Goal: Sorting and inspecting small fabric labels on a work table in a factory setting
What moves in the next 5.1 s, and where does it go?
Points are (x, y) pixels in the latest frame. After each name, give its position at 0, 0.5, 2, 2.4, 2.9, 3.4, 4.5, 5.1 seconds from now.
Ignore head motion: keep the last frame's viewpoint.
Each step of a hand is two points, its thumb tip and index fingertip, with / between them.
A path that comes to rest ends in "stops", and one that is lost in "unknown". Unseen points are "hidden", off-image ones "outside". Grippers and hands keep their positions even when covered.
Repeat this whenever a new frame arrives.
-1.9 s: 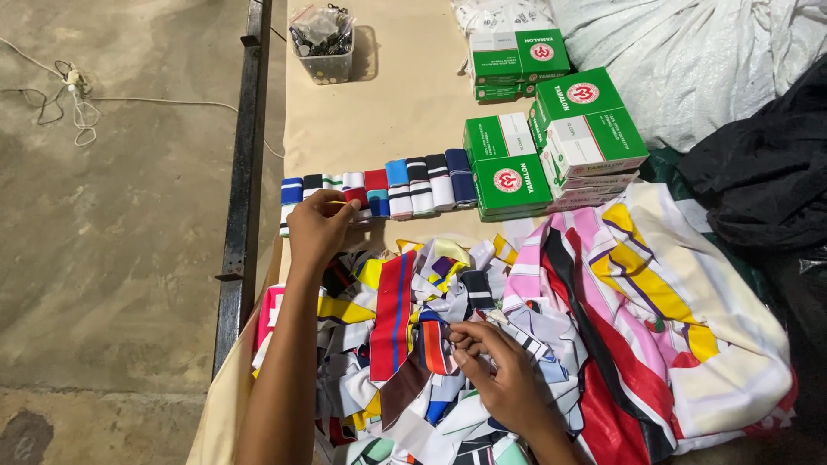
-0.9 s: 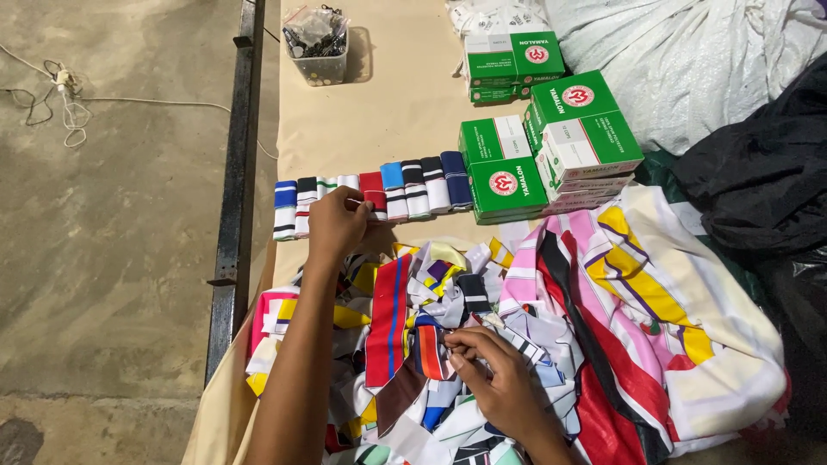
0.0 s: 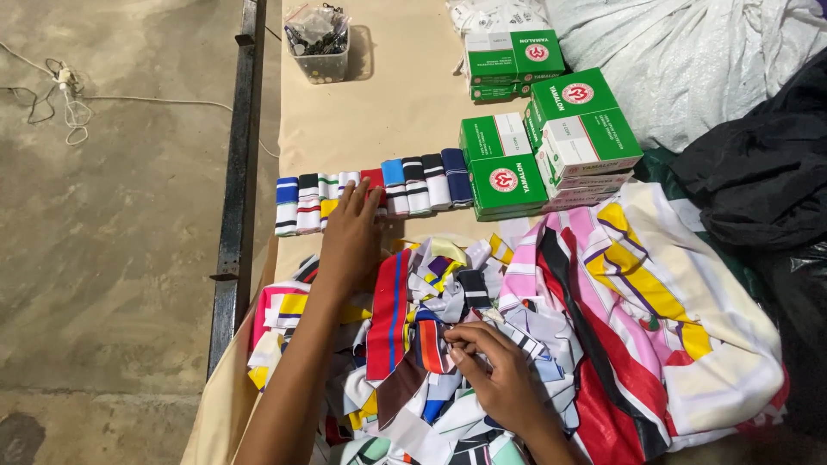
pale pink and red fabric strip: hidden hidden hidden hidden (520, 325) (491, 305) (546, 297) (464, 328)
left hand: (385, 231)/(380, 187) (395, 243)/(385, 191) (454, 328)/(454, 318) (440, 322)/(448, 307) (439, 325)/(446, 307) (485, 355)/(456, 352) (455, 327)/(467, 312) (449, 317)/(454, 317)
right hand: (455, 350)/(446, 335) (455, 351)/(446, 336) (472, 327)/(465, 316) (505, 319)/(499, 308) (547, 306)/(543, 297) (523, 283)/(512, 271) (547, 340)/(537, 322) (487, 325)/(473, 277)

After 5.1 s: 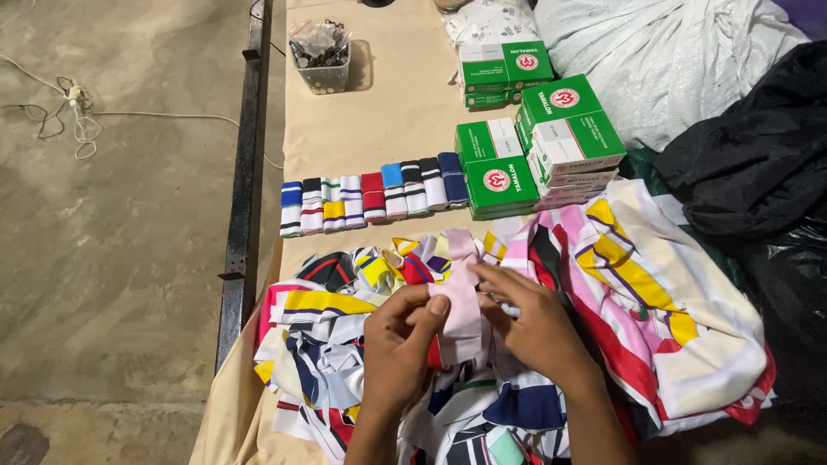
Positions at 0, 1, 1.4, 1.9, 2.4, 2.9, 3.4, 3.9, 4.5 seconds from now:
pale pink and red fabric strip: (457, 310) (456, 287) (457, 286) (456, 285) (456, 285) (456, 287) (457, 286) (457, 290) (459, 293)
left hand: (443, 299)/(448, 301) (447, 303)/(446, 282) (458, 308)/(450, 286) (455, 307)/(444, 287) (454, 306)/(443, 283) (454, 302)/(442, 282) (454, 298)/(440, 292) (449, 298)/(443, 300) (453, 309)/(444, 302)
right hand: (477, 304)/(466, 265) (465, 304)/(464, 310) (467, 307)/(471, 307) (471, 307)/(473, 301) (476, 306)/(462, 300) (463, 317)/(456, 300) (469, 310)/(462, 300) (472, 311)/(464, 302) (476, 306)/(471, 300)

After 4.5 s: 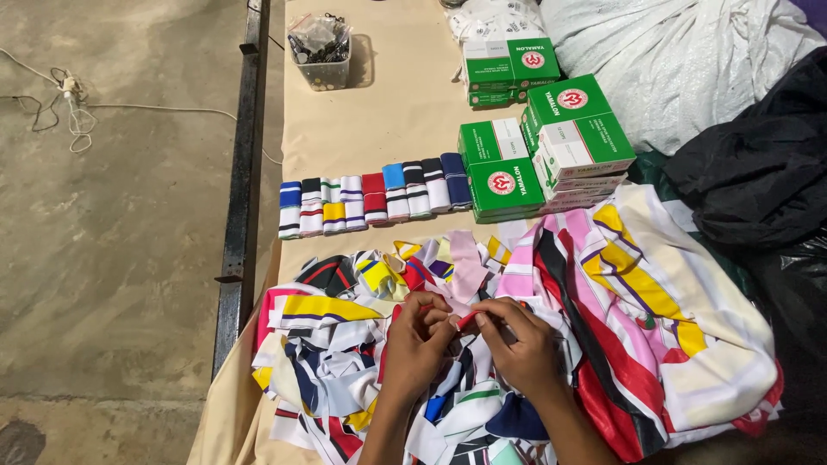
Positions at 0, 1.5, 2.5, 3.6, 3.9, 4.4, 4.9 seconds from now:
left hand: (456, 317)/(447, 310) (461, 315)/(461, 309) (466, 328)/(470, 316) (455, 315)/(447, 313) (457, 318)/(462, 312) (464, 321)/(467, 311) (463, 321)/(461, 317)

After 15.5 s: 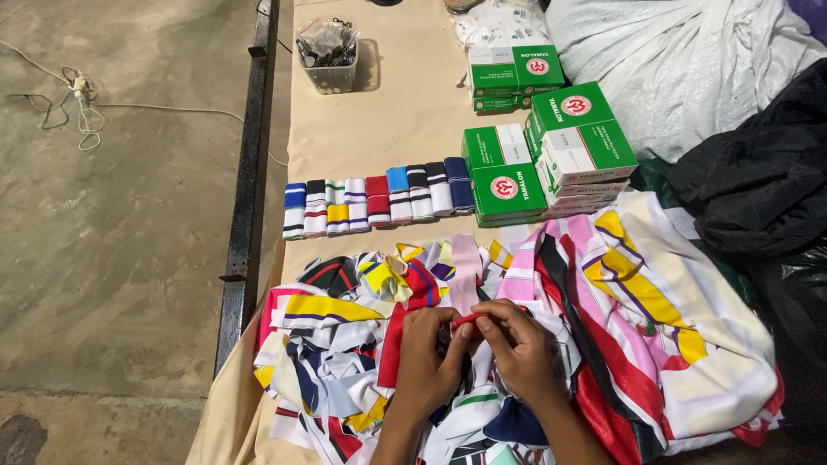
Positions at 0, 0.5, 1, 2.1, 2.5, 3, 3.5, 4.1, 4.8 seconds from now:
left hand: (467, 327)/(461, 327) (467, 325)/(463, 317) (469, 326)/(467, 319) (466, 325)/(466, 319) (459, 323)/(466, 307) (460, 321)/(465, 320) (460, 320)/(465, 314) (472, 329)/(465, 310) (463, 320)/(464, 307)

